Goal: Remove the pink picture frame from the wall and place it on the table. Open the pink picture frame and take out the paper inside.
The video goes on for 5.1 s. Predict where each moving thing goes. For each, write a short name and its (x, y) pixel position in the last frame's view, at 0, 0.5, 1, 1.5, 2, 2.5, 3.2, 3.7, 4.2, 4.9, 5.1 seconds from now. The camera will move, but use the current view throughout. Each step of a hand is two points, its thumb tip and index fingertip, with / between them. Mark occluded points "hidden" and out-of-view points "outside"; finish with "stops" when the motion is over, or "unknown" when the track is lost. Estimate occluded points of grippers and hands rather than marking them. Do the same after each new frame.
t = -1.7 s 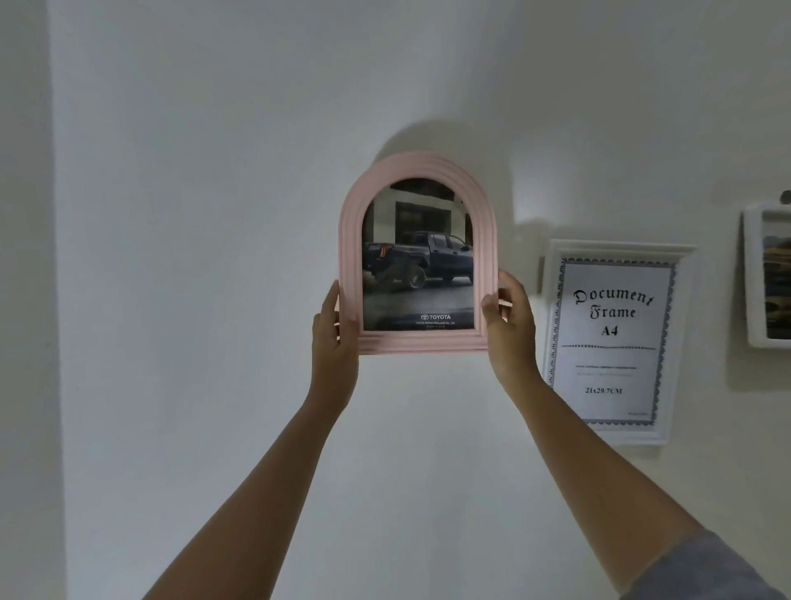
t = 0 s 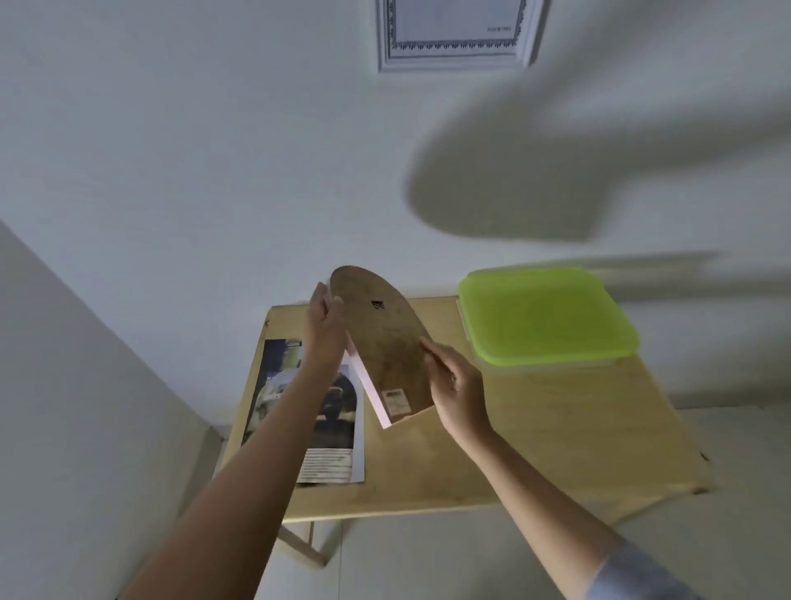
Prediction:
pink arched picture frame: (378, 349) (414, 416) (428, 434) (422, 428) (420, 421) stops
brown arched backing board: (386, 346) (414, 416) (428, 433) (422, 427) (421, 422) (422, 425) (423, 424) (426, 426) (439, 432) (474, 440) (526, 442)
left hand: (336, 298)/(347, 301) (355, 364)/(359, 353) (383, 402)/(371, 385) (383, 407)/(370, 382) (410, 492)/(361, 413) (413, 496)/(367, 415) stops
right hand: (429, 357)/(423, 338) (465, 408)/(464, 392) (479, 424)/(482, 408) (469, 420)/(476, 404) (415, 364)/(415, 351) (411, 368)/(413, 358) (403, 358)/(414, 353) (420, 365)/(423, 349) (454, 387)/(469, 363) (517, 438)/(528, 421) (568, 441)/(581, 429)

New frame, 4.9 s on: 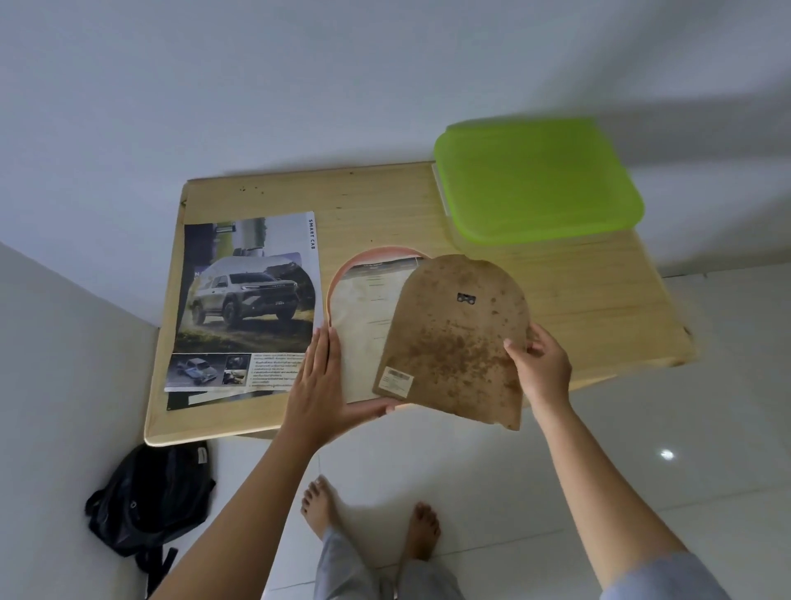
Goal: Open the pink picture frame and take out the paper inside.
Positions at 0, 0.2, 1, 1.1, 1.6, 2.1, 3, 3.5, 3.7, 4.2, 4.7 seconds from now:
brown arched backing board: (457, 341) (512, 339) (554, 332) (542, 331) stops
arched dark truck picture with stained white back: (371, 324) (371, 324) (371, 324) (371, 324) (371, 324) (392, 329) (391, 333) (392, 335) (399, 337) (474, 320) (693, 322)
left hand: (394, 406)/(331, 324) (395, 405)/(332, 326) (398, 408)/(337, 328) (398, 409)/(337, 329) (397, 407)/(335, 328) (394, 407)/(334, 329) (396, 406)/(338, 331) (396, 408)/(340, 330) (395, 405)/(343, 335) (438, 393)/(371, 315) (601, 342)/(557, 308)
right hand: (506, 337)/(518, 317) (561, 336)/(574, 322) (497, 350)/(507, 316) (488, 351)/(494, 316) (437, 356)/(448, 320) (421, 353)/(444, 326) (433, 341)/(459, 313) (448, 341)/(460, 311) (454, 341)/(464, 309) (493, 325)/(497, 293) (679, 339)/(681, 310)

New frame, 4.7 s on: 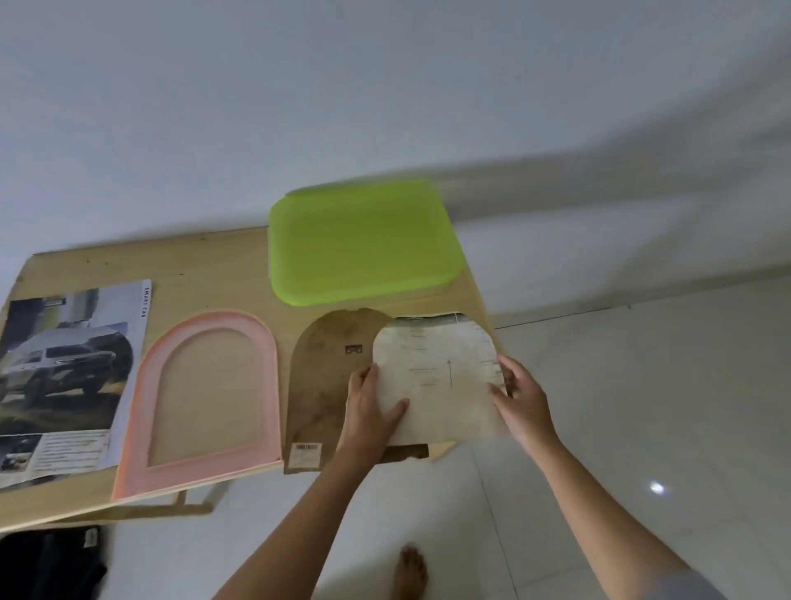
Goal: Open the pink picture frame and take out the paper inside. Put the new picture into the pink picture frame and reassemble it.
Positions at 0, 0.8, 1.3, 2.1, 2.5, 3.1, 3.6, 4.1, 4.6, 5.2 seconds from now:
arched dark truck picture with stained white back: (439, 377) (466, 366) (478, 365) (485, 359) stops
arched silver truck picture: (59, 398) (59, 398) (59, 398) (59, 398) (68, 401) (40, 400) outside (9, 337) (96, 353) (213, 394)
left hand: (403, 396)/(370, 362) (400, 392)/(377, 358) (380, 389)/(364, 353) outside (6, 451)/outside (0, 453)/outside (15, 376)/(14, 334) outside outside/(9, 311) (167, 403)/(139, 373)
right hand: (484, 388)/(490, 357) (433, 394)/(431, 365) (436, 383)/(433, 356) (84, 364)/(98, 329) (102, 354)/(114, 331) (82, 343)/(90, 326) (47, 323)/(60, 295) (35, 334)/(52, 311) (158, 360)/(176, 325) (250, 393)/(272, 355)

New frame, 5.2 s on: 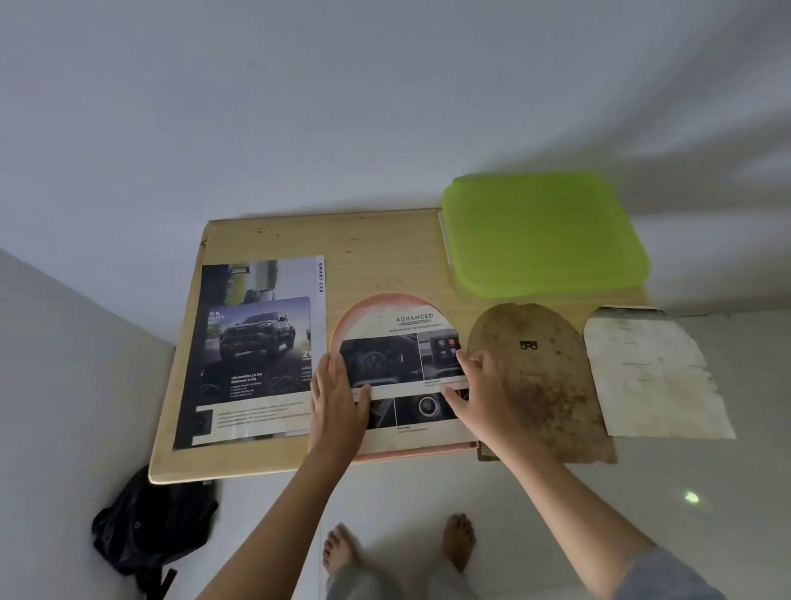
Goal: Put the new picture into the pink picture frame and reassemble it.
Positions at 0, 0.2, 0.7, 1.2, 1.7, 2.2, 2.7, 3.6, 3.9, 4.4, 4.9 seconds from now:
brown arched backing board: (540, 384) (540, 384) (540, 384) (540, 384) (533, 384) (541, 383) (514, 390) (393, 387) (393, 382) (391, 384) (388, 375)
arched silver truck picture: (402, 377) (400, 378) (392, 375) (385, 376) (385, 376) (385, 376) (385, 376) hidden hidden hidden hidden
left hand: (367, 382)/(337, 351) (362, 383)/(333, 354) (363, 373)/(342, 347) (535, 368)/(482, 323) (529, 360)/(480, 320) (515, 341)/(492, 311) (481, 343)/(465, 314) (357, 368)/(329, 344) (356, 366)/(331, 339) (351, 373)/(325, 347) (347, 360)/(324, 344)
right hand: (441, 382)/(457, 346) (429, 389)/(446, 353) (443, 375)/(450, 345) (574, 365)/(586, 339) (573, 366)/(586, 340) (578, 363)/(588, 338) (568, 365)/(577, 341) (454, 373)/(457, 347) (448, 370)/(459, 344) (436, 378)/(454, 347) (432, 371)/(446, 341)

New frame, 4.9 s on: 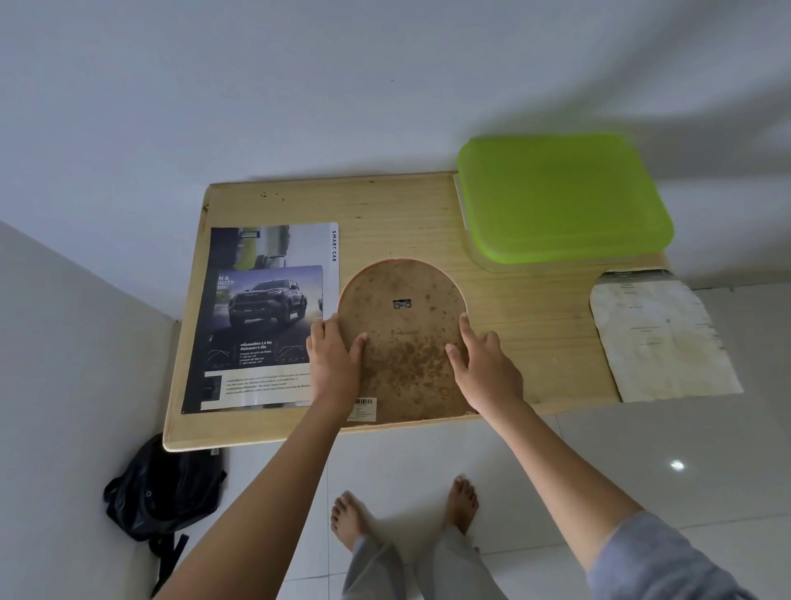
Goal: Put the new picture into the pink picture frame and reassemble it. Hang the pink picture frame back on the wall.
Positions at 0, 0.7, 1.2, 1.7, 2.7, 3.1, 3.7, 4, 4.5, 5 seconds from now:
pink arched picture frame: (405, 343) (405, 343) (405, 343) (405, 343) (405, 343) (405, 344) (408, 332) (390, 273) (320, 204) outside
brown arched backing board: (405, 344) (404, 342) (404, 342) (404, 342) (404, 342) (404, 344) (408, 332) (394, 276) hidden hidden
arched silver truck picture: hidden hidden hidden hidden hidden hidden hidden hidden (305, 191) outside
left hand: (363, 329)/(339, 313) (392, 377)/(340, 317) (391, 378)/(350, 316) (393, 385)/(378, 332) (387, 395)/(359, 343) (383, 393)/(357, 347) (382, 377)/(354, 336) (409, 199)/(381, 160) (235, 143)/(220, 112) outside
right hand: (452, 340)/(465, 310) (439, 376)/(467, 320) (434, 380)/(449, 335) (416, 393)/(424, 345) (417, 396)/(425, 347) (445, 378)/(472, 342) (472, 337)/(475, 313) (447, 288)/(456, 246) (306, 286)/(302, 246) outside

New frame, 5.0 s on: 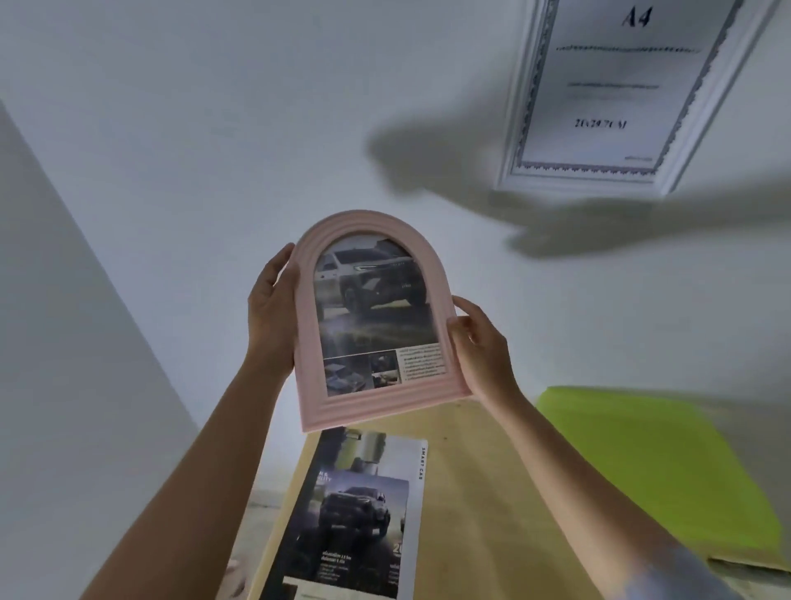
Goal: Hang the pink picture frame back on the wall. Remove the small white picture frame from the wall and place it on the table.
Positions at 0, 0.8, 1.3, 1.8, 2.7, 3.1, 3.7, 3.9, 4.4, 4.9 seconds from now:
pink arched picture frame: (374, 319) outside outside outside outside outside outside outside outside hidden
arched silver truck picture: (374, 317) outside outside outside outside outside outside outside outside hidden
left hand: (297, 264)/(298, 248) outside outside outside (288, 53)/(268, 5) (279, 43)/(260, 2) (275, 42)/(253, 3) outside outside outside
right hand: (451, 319)/(447, 297) outside outside outside (437, 32)/outside (433, 38)/(445, 6) (437, 42)/(447, 8) outside outside outside

